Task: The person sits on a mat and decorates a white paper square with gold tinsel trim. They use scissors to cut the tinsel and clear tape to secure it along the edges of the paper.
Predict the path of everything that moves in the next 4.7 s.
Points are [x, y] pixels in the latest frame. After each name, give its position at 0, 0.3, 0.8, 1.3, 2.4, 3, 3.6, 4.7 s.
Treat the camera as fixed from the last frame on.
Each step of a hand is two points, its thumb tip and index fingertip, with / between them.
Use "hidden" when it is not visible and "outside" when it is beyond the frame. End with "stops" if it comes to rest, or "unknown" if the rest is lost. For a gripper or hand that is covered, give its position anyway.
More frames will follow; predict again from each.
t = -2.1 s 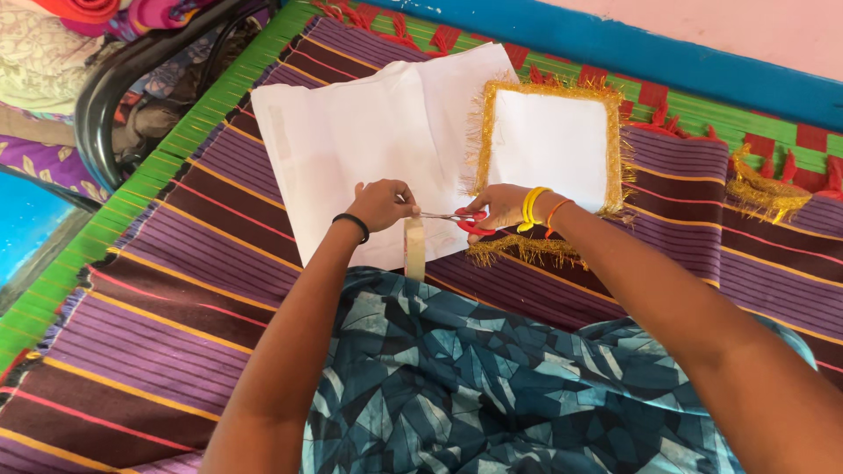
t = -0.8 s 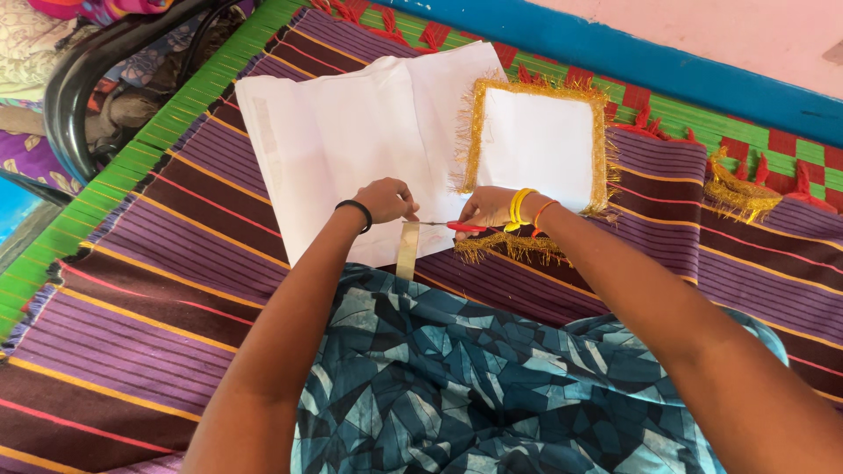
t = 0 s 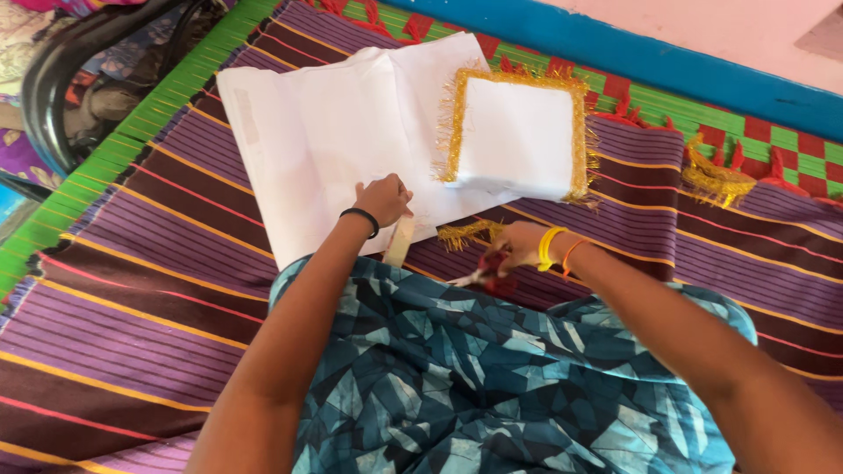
roll of clear tape: [398, 242] [414, 253] stops
gold tinsel strip: [485, 233] [497, 229] [508, 221] [516, 174] [506, 157] stops
left hand: [409, 193]/[402, 194] [432, 209]/[422, 201] [452, 238]/[442, 237] [473, 187]/[453, 160] [448, 173]/[425, 160] [450, 173]/[427, 155] [447, 175]/[429, 150] [444, 168]/[445, 144]
right hand: [499, 273]/[483, 259] [488, 228]/[489, 224] [478, 223]/[481, 219] [493, 188]/[488, 184] [489, 174]/[493, 175] stops

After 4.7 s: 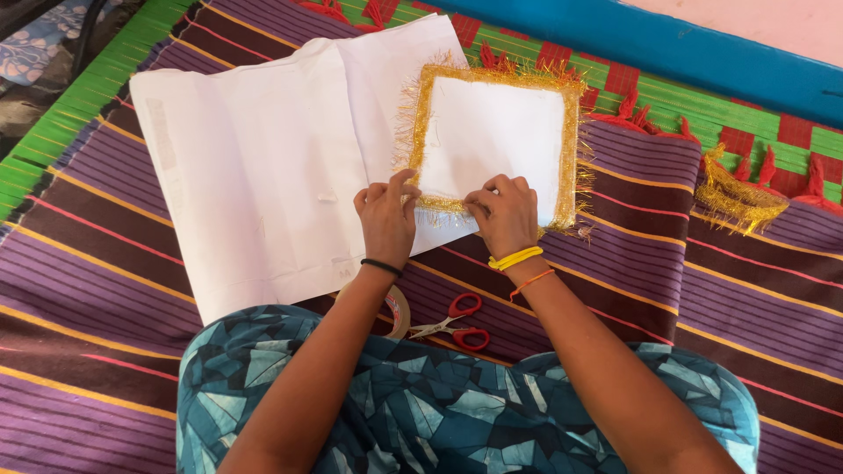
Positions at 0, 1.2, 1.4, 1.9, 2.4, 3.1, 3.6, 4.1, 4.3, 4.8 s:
left hand: [413, 197]/[412, 172] [428, 209]/[418, 175] [436, 210]/[427, 171] [438, 230]/[439, 182] [435, 232]/[440, 185] [435, 235]/[442, 188] [431, 237]/[442, 191] [433, 242]/[443, 209] stops
right hand: [466, 207]/[469, 206] [464, 203]/[467, 201] [463, 204]/[466, 202] [468, 194]/[470, 189] [454, 193]/[454, 185] [462, 190]/[459, 191] stops

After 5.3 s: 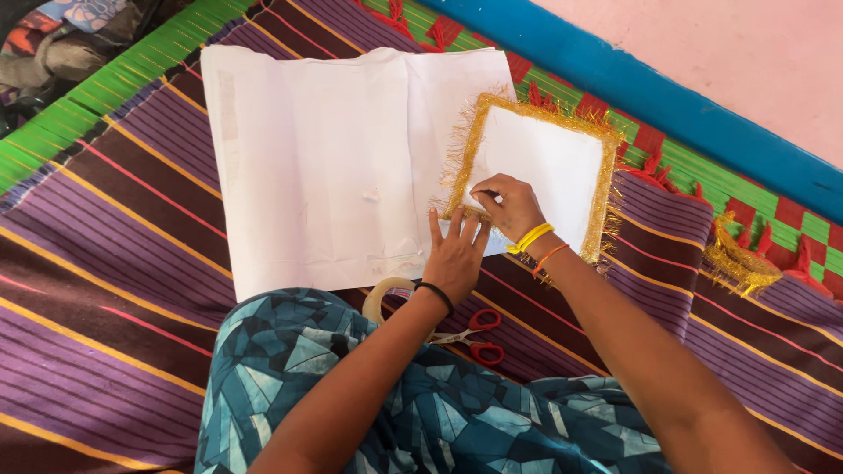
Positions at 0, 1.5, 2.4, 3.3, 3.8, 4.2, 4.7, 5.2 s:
roll of clear tape: [396, 311] [396, 311] [396, 311] [396, 311] [396, 311] [396, 311] [412, 297] [434, 266]
gold tinsel strip: [485, 217] [471, 220] [469, 222] [481, 223] [513, 238] [516, 239] [524, 246] [524, 246]
left hand: [472, 251]/[485, 218] [466, 252]/[479, 222] [467, 252]/[479, 222] [462, 251]/[481, 219] [462, 248]/[484, 222] [447, 230]/[475, 209] [403, 281]/[394, 259] [421, 243]/[425, 227]
right hand: [475, 195]/[473, 190] [480, 225]/[462, 213] [488, 224]/[462, 205] [497, 227]/[475, 202] [483, 281]/[484, 273] [440, 289]/[450, 289] [432, 299]/[448, 281] [477, 256]/[501, 223]

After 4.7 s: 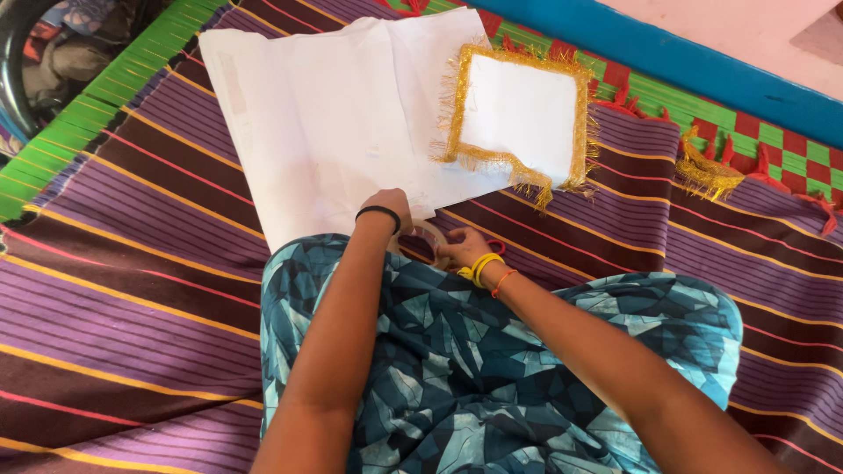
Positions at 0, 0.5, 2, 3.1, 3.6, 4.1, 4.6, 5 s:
roll of clear tape: [419, 245] [438, 199] [429, 193] [427, 198] [425, 203] [431, 209] [447, 224] [460, 232]
left hand: [409, 234]/[397, 217] [421, 193]/[423, 179] [417, 184]/[419, 174] [418, 183]/[425, 171] [418, 186]/[423, 170] [427, 199]/[425, 186] [428, 195]/[427, 164] [467, 204]/[460, 195]
right hand: [436, 251]/[448, 235] [474, 192]/[491, 160] [474, 185]/[471, 175] [466, 190]/[460, 177] [459, 195]/[461, 188] [465, 202]/[471, 192] [474, 199]/[469, 195] [474, 212]/[471, 201]

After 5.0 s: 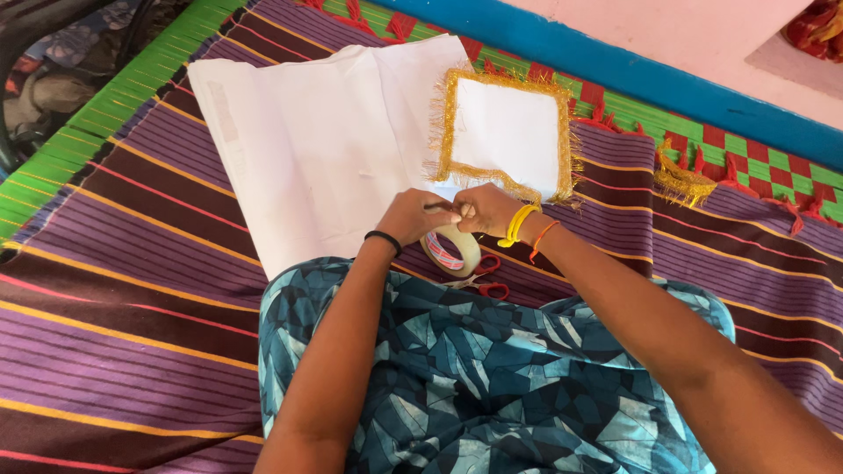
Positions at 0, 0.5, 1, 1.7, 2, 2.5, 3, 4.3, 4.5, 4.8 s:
red-handled scissors: [478, 279] [478, 279] [478, 279] [478, 279] [478, 279] [484, 272] [496, 261] [470, 213] stops
roll of clear tape: [450, 248] [449, 242] [427, 243] stops
left hand: [454, 219]/[448, 210] [443, 215]/[440, 207] [429, 204]/[427, 203] [430, 203]/[425, 201] [428, 202]/[426, 200] [428, 206]/[426, 205] [432, 206]/[426, 205] stops
right hand: [462, 226]/[458, 216] [445, 199]/[446, 200] [447, 223]/[437, 205] [439, 237]/[443, 225] [469, 284]/[462, 255] [492, 291]/[495, 269] [504, 273]/[511, 265] [479, 233]/[468, 221] stops

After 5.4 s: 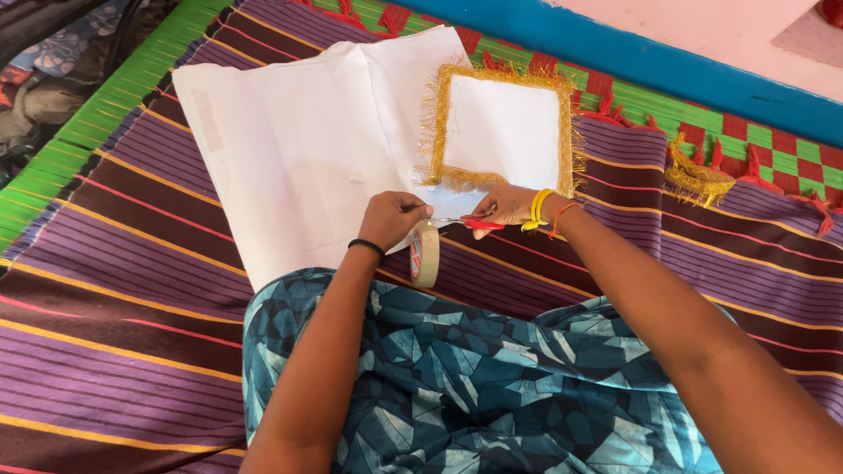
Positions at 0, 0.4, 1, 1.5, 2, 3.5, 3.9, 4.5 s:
red-handled scissors: [468, 222] [468, 223] [495, 201] [493, 267] stops
roll of clear tape: [424, 254] [417, 259] [422, 265] [429, 267] [446, 274] [509, 267] [534, 258] [534, 258]
gold tinsel strip: [491, 180] [491, 180] [491, 180] [491, 180] [499, 178] [509, 175] stops
left hand: [429, 209]/[425, 210] [431, 206]/[428, 210] [426, 200]/[423, 205] [429, 203]/[426, 206] [452, 225]/[446, 233] [470, 257]/[461, 258] [517, 232]/[514, 218] [527, 237]/[530, 187]
right hand: [476, 238]/[473, 229] [476, 242]/[475, 225] [481, 227]/[487, 199] [502, 273]/[488, 246] [545, 195]/[541, 201] [563, 186]/[564, 183] stops

